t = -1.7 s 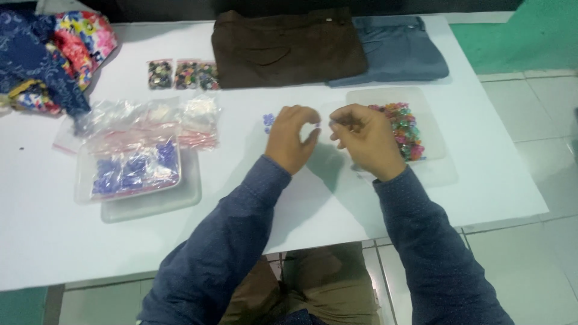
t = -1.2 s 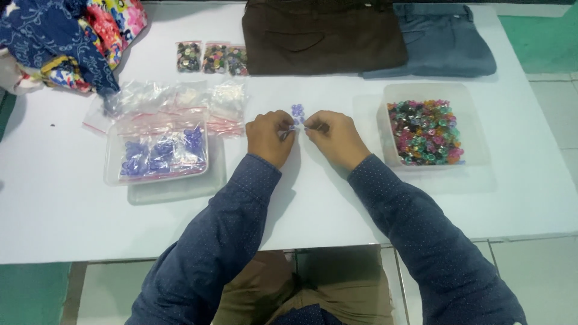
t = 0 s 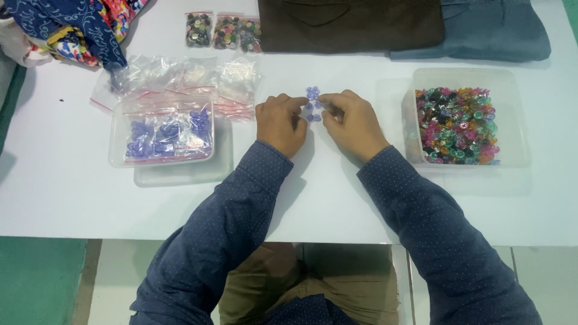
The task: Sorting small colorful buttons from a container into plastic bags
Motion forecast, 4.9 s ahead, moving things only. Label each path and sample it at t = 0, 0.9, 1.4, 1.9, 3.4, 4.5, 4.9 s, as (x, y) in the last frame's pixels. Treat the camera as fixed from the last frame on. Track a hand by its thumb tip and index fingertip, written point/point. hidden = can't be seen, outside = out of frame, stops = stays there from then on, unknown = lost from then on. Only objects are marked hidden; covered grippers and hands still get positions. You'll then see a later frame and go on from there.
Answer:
small clear zip bag: hidden hidden hidden (228, 97) (282, 55) (298, 65) (299, 76)
left hand: (298, 120)/(305, 104) (300, 112)/(305, 88) (264, 150)/(255, 124) (266, 158)/(249, 129) (303, 74)/(302, 74) (301, 85)/(300, 78) (307, 98)/(311, 67)
right hand: (326, 113)/(321, 101) (325, 108)/(316, 88) (264, 115)/(262, 101) (234, 109)/(226, 102) (302, 84)/(304, 58) (302, 94)/(303, 67) (313, 84)/(305, 78)

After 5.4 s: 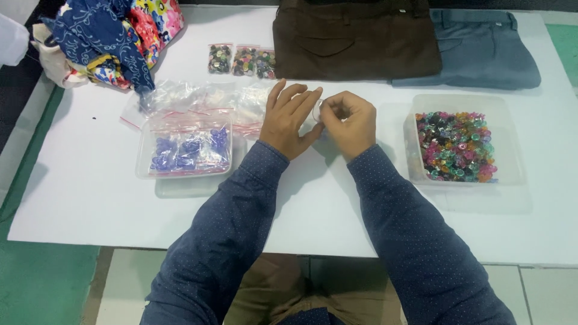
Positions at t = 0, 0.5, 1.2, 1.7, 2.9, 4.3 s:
small clear zip bag: (315, 108) (300, 100) (299, 101) (304, 103) (295, 104) (301, 109)
group of purple buttons: (321, 120) (321, 120) (319, 120) (296, 120) (288, 118) (295, 121)
left hand: (321, 121)/(321, 93) (309, 106)/(301, 83) (311, 108)/(300, 84) (316, 112)/(307, 84) (310, 105)/(298, 82) (320, 112)/(309, 86)
right hand: (325, 105)/(320, 109) (339, 104)/(321, 94) (327, 114)/(321, 110) (317, 95)/(313, 78) (324, 114)/(316, 110) (310, 101)/(307, 90)

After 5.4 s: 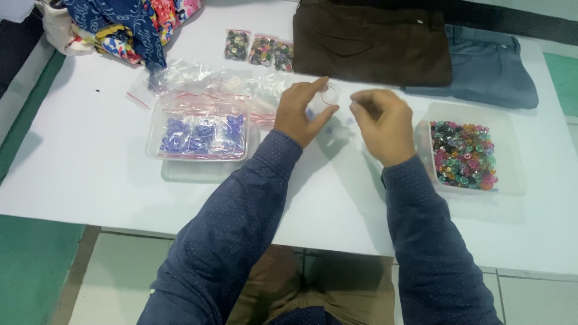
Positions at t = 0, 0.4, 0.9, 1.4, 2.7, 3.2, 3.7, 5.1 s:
small clear zip bag: (321, 101) (316, 99) (316, 100) (320, 100) (305, 93) (317, 101) (322, 104) (292, 123)
group of purple buttons: (310, 114) (307, 112) (306, 114) (310, 116) (297, 106) (311, 112) (318, 117) (305, 126)
left hand: (336, 107)/(327, 78) (331, 102)/(320, 76) (331, 104)/(321, 78) (336, 107)/(326, 81) (321, 92)/(305, 70) (335, 101)/(323, 80) (339, 113)/(330, 80) (257, 132)/(250, 105)
right hand: (355, 106)/(354, 99) (385, 85)/(381, 80) (371, 110)/(378, 112) (336, 78)/(335, 72) (340, 88)/(339, 84) (346, 83)/(341, 73) (338, 100)/(336, 99) (299, 116)/(297, 104)

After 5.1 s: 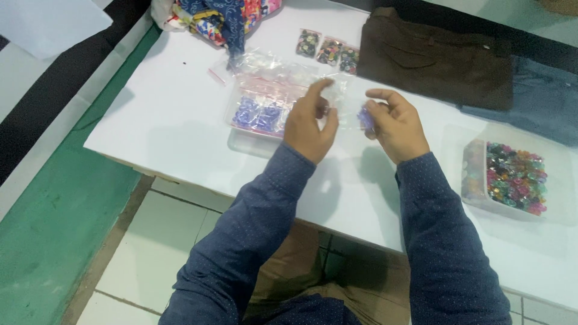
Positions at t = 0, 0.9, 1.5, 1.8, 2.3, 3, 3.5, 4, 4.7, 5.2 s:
small clear zip bag: (352, 114) (284, 120) (297, 118) stops
group of purple buttons: (365, 118) (285, 128) (295, 127) (295, 128) (295, 128) (295, 128) (295, 128) hidden hidden hidden
left hand: (332, 110)/(332, 84) (259, 132)/(259, 123) (282, 146)/(282, 124) (338, 185)/(341, 165) (363, 186)/(356, 159) (407, 194)/(396, 160) (506, 181)/(522, 166) (501, 177)/(506, 171) (492, 174)/(497, 175) (501, 146)/(518, 144)
right hand: (367, 105)/(367, 95) (272, 95)/(265, 85) (291, 105)/(291, 100) (347, 112)/(347, 104) (370, 145)/(375, 128) (420, 225)/(423, 201) outside (525, 179)/(520, 170) (542, 190)/(530, 180) (543, 189)/(535, 186)

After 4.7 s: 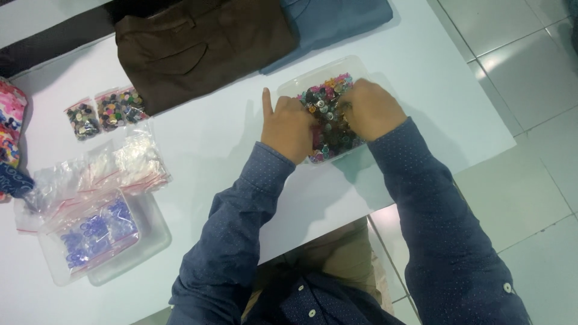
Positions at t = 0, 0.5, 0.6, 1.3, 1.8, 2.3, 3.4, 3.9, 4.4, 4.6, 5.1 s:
left hand: (304, 131)/(311, 126) (288, 108)/(299, 96) (287, 109)/(297, 96) (278, 102)/(282, 77) (291, 101)/(300, 88) (319, 114)/(319, 112) (305, 106)/(311, 95) (298, 104)/(305, 97) (290, 98)/(296, 89) stops
right hand: (352, 110)/(342, 104) (350, 112)/(345, 111) (341, 106)/(333, 103) (345, 114)/(340, 104) (366, 99)/(356, 86) (368, 116)/(360, 109) (339, 120)/(336, 116) (326, 122)/(319, 122) (305, 125)/(298, 120) (319, 120)/(314, 115) (308, 118)/(299, 110)

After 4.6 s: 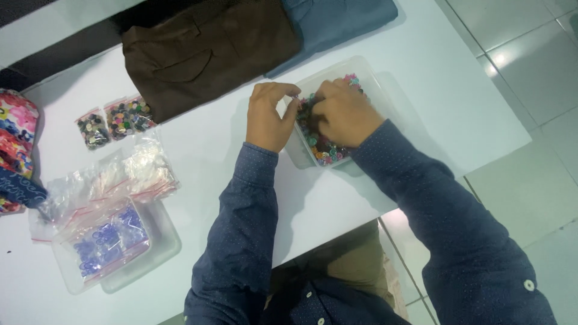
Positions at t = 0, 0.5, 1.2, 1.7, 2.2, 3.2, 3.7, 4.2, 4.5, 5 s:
translucent lilac button: (297, 97) (298, 95) (296, 97) (295, 97) (303, 98) (307, 98) (274, 108) (234, 121) (195, 138) (205, 136)
translucent lilac button: hidden hidden hidden hidden hidden (312, 98) (309, 95) (240, 122) (201, 140) (206, 138)
left hand: (294, 100)/(300, 92) (293, 100)/(300, 91) (294, 101)/(299, 92) (293, 101)/(299, 91) (298, 105)/(304, 95) (301, 102)/(306, 95) (305, 102)/(310, 93) (231, 126)/(232, 119) (195, 141)/(193, 136) (202, 142)/(206, 136)
right hand: (323, 120)/(317, 115) (312, 119)/(302, 111) (314, 125)/(305, 119) (320, 110)/(316, 109) (314, 117)/(313, 112) (317, 98)/(315, 94) (311, 101)/(311, 95) (240, 130)/(237, 112) (202, 144)/(196, 137) (216, 142)/(205, 137)

